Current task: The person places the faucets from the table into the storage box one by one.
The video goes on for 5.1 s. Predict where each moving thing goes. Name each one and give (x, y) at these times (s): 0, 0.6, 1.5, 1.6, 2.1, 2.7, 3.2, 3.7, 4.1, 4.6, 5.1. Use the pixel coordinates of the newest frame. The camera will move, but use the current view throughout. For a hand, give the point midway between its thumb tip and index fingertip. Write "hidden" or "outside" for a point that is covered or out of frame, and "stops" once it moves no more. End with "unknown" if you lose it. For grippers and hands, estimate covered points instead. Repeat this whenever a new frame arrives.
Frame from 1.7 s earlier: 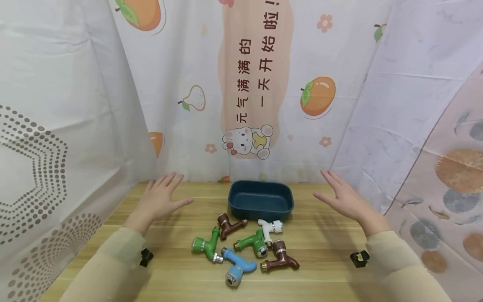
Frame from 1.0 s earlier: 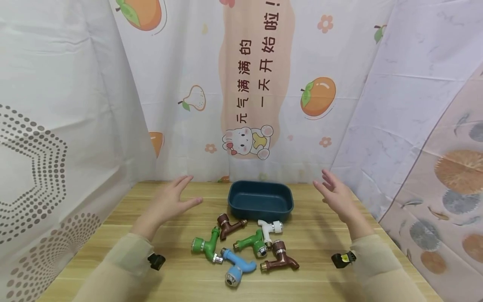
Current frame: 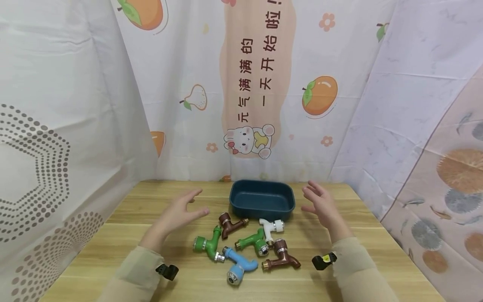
green faucet: (211, 246) (211, 246) (211, 246) (211, 246) (211, 246) (211, 246) (211, 246) (210, 243) (208, 233) (205, 222) (204, 214)
left hand: (202, 201) (208, 211) (210, 230) (211, 232) (206, 244) (203, 248) (202, 249) (201, 245) (201, 236) (198, 225) (197, 216)
right hand: (306, 185) (300, 193) (291, 200) (290, 200) (290, 203) stops

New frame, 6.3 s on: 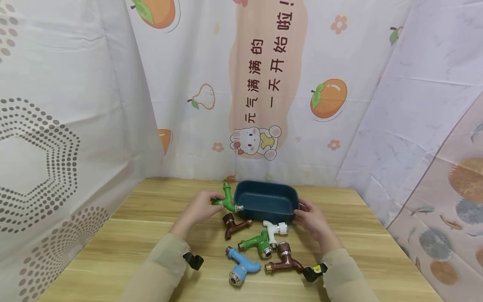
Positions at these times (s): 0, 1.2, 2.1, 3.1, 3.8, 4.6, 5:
green faucet: (228, 202) (243, 194) (250, 185) (254, 198) (252, 203) stops
left hand: (222, 205) (238, 196) (245, 187) (249, 198) (250, 197) (251, 192) (252, 190)

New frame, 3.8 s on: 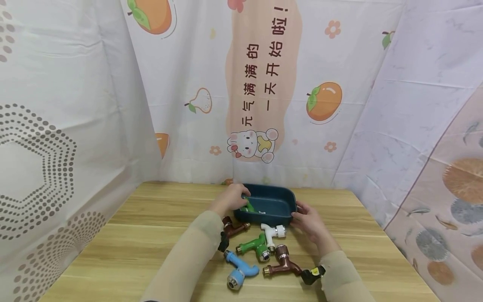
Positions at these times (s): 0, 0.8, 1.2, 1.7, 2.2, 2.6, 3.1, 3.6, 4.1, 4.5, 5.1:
left hand: (247, 200) (248, 195) (249, 193) (246, 191) (243, 189) (239, 190) (234, 192) (229, 196) (226, 201) (226, 205) (225, 208)

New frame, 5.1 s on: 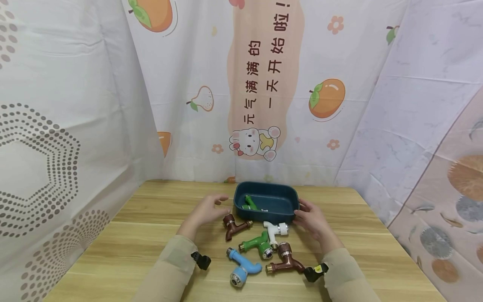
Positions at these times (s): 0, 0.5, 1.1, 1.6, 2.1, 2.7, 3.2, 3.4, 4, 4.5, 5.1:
left hand: (227, 206) (228, 210) (229, 213) (229, 218) (230, 219) (228, 223) (228, 225) (228, 227) (228, 228) (225, 224) (223, 220)

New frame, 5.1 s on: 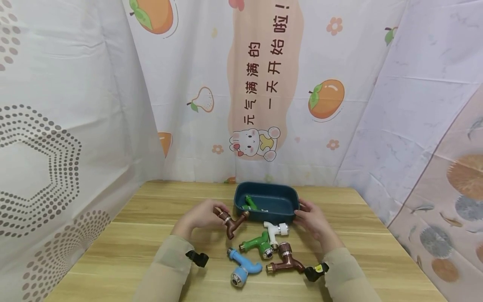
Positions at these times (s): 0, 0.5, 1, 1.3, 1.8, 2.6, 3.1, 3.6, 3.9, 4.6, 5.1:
brown faucet: (231, 223) (230, 217) (230, 214) (231, 213) (234, 211) (240, 202) (241, 198) (244, 195) (246, 193) (250, 191) (251, 194)
left hand: (224, 220) (223, 215) (223, 211) (223, 210) (227, 208) (231, 198) (233, 195) (235, 191) (237, 189) (241, 188) (243, 192)

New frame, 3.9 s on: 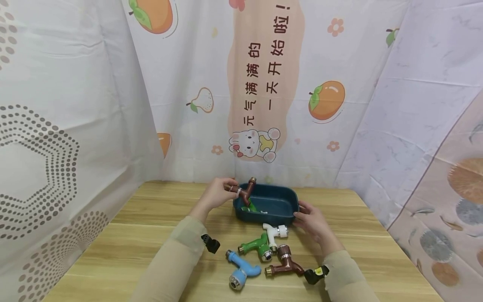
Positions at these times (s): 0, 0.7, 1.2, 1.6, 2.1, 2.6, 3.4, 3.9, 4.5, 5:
left hand: (236, 191) (241, 190) (242, 193) (245, 193) (245, 195) (244, 192) (243, 191) (244, 190) (241, 190) (240, 189)

